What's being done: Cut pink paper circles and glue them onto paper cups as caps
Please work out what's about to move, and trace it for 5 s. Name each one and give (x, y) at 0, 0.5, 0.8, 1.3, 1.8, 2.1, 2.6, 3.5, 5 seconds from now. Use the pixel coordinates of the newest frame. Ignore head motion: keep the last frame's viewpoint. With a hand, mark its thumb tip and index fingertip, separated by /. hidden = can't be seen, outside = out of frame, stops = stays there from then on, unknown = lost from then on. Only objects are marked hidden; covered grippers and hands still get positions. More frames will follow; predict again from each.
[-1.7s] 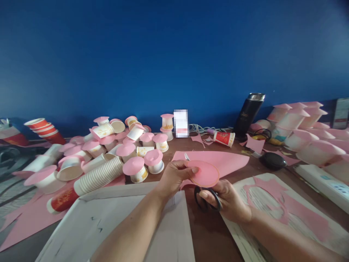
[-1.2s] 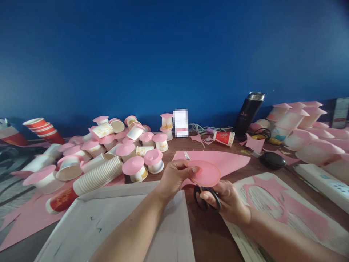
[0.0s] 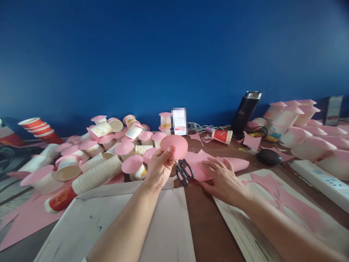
pink paper circle: (174, 147) (176, 146) (176, 147) (181, 151) (185, 153) (183, 152) (179, 151) stops
black-handled scissors: (181, 168) (181, 168) (181, 168) (191, 165) (202, 162) (206, 155) (202, 155) (191, 174) (192, 173)
large pink paper sheet with cutouts: (214, 164) (245, 143) (241, 150) stops
left hand: (172, 147)/(171, 148) (173, 147)/(172, 148) (174, 148)/(172, 147) (179, 151)/(178, 150) (183, 152)/(184, 152) (181, 152)/(178, 155) (179, 150)/(176, 154) (177, 149)/(174, 154) (180, 152)/(177, 153)
right hand: (205, 180)/(199, 164) (241, 155)/(233, 138) (215, 160)/(215, 145) (198, 173)/(191, 163) (202, 164)/(204, 176) (210, 160)/(203, 162) (213, 158)/(201, 155) (193, 182)/(187, 173) (193, 181)/(188, 173)

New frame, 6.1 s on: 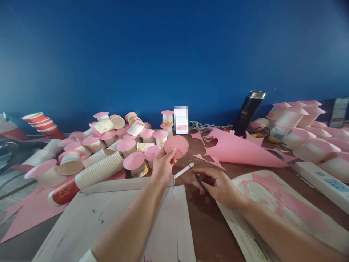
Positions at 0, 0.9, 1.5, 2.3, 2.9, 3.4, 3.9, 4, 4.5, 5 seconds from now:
pink paper circle: (176, 147) (180, 150) (181, 150) (184, 153) (184, 154) (184, 154) (222, 209) (221, 212) (217, 218) (217, 217)
black-handled scissors: (195, 174) (208, 164) (208, 164) (200, 168) stops
large pink paper sheet with cutouts: (242, 151) (242, 151) (242, 151) (239, 149) (213, 156) (293, 97) (276, 79) (274, 77) (231, 104) (218, 111)
left hand: (178, 148)/(174, 151) (180, 149)/(178, 152) (180, 149)/(179, 153) (183, 152)/(181, 154) (184, 153)/(182, 156) (184, 155)/(181, 159) (216, 207)/(215, 206) (217, 210)/(213, 208) (214, 216)/(208, 209) (213, 214)/(208, 208)
right hand: (194, 181)/(191, 173) (214, 169)/(211, 161) (213, 169)/(213, 161) (222, 154)/(233, 138) (222, 158)/(223, 156) (273, 131)/(269, 123) unknown

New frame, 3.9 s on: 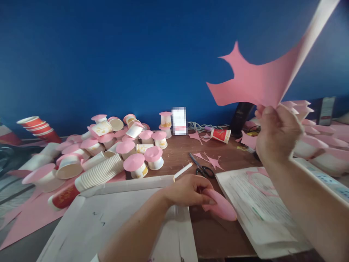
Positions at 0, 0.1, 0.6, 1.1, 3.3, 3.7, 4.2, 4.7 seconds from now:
pink paper circle: (220, 205) (219, 208) (216, 214) (216, 213) (214, 199) (214, 204) (211, 198) (202, 187)
large pink paper sheet with cutouts: (266, 82) (264, 80) (226, 105) (214, 112) (214, 132) stops
purple glue stick: hidden hidden hidden hidden hidden (219, 159) (227, 173) (241, 185)
left hand: (215, 203)/(213, 203) (215, 207)/(212, 205) (213, 213)/(208, 206) (212, 210)/(207, 205) (214, 202)/(206, 197) (214, 205)/(207, 200) (207, 197)/(205, 194) (199, 185)/(196, 184)

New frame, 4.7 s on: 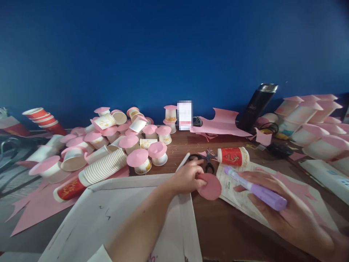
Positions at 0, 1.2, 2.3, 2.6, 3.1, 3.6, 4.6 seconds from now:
pink paper circle: (208, 186) (198, 178) (207, 177) stops
purple glue stick: (255, 188) (221, 168) (220, 159) (214, 160) (215, 173) (218, 163) (221, 168)
purple glue stick cap: (229, 171) (221, 151) (227, 150) (222, 152) (200, 159) (200, 167) (181, 153)
left hand: (205, 184)/(202, 183) (191, 174)/(193, 167) (200, 161)/(200, 158) (214, 178)/(207, 160) (194, 159)/(201, 142) (202, 169)/(200, 162) (185, 155)/(177, 147)
right hand: (250, 193)/(243, 175) (217, 155)/(215, 165) (218, 155)/(217, 157) (211, 163)/(209, 155) (213, 165)/(203, 165) (211, 167)/(202, 157) (212, 168)/(208, 156)

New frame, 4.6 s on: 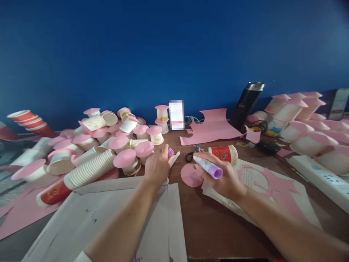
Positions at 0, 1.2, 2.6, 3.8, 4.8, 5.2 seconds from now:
purple glue stick: (208, 167) (202, 170) (206, 165) (196, 174) (204, 157) (205, 166)
left hand: (175, 154)/(167, 147) (186, 172)/(180, 175) (189, 179)/(180, 176) (182, 175)/(182, 179) (194, 173)/(194, 171) (191, 168)/(189, 175)
right hand: (199, 167)/(195, 155) (198, 169)/(191, 160) (201, 167)/(194, 155) (198, 171)/(191, 162) (198, 162)/(197, 153) (197, 173)/(195, 169)

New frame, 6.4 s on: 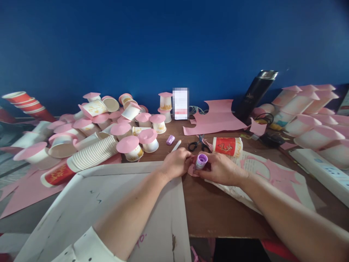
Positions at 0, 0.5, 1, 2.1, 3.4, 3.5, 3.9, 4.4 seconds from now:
purple glue stick: (201, 161) (213, 151) (200, 157) (198, 161) (216, 143) (216, 143) (218, 139) (213, 143)
purple glue stick cap: (171, 140) (171, 140) (171, 140) (171, 140) (169, 138) (169, 138) (187, 140) (192, 145)
left hand: (193, 158)/(193, 162) (192, 158)/(192, 163) (191, 158)/(193, 163) (192, 158)/(192, 162) (176, 140)/(174, 135) (176, 141)/(174, 140) (185, 143)/(189, 134) (192, 150)/(197, 139)
right hand: (196, 171)/(198, 167) (202, 158)/(203, 159) (195, 168)/(199, 167) (193, 170)/(197, 168) (211, 144)/(208, 146) (209, 145)/(208, 149) (211, 140)/(214, 151) (205, 145)/(202, 141)

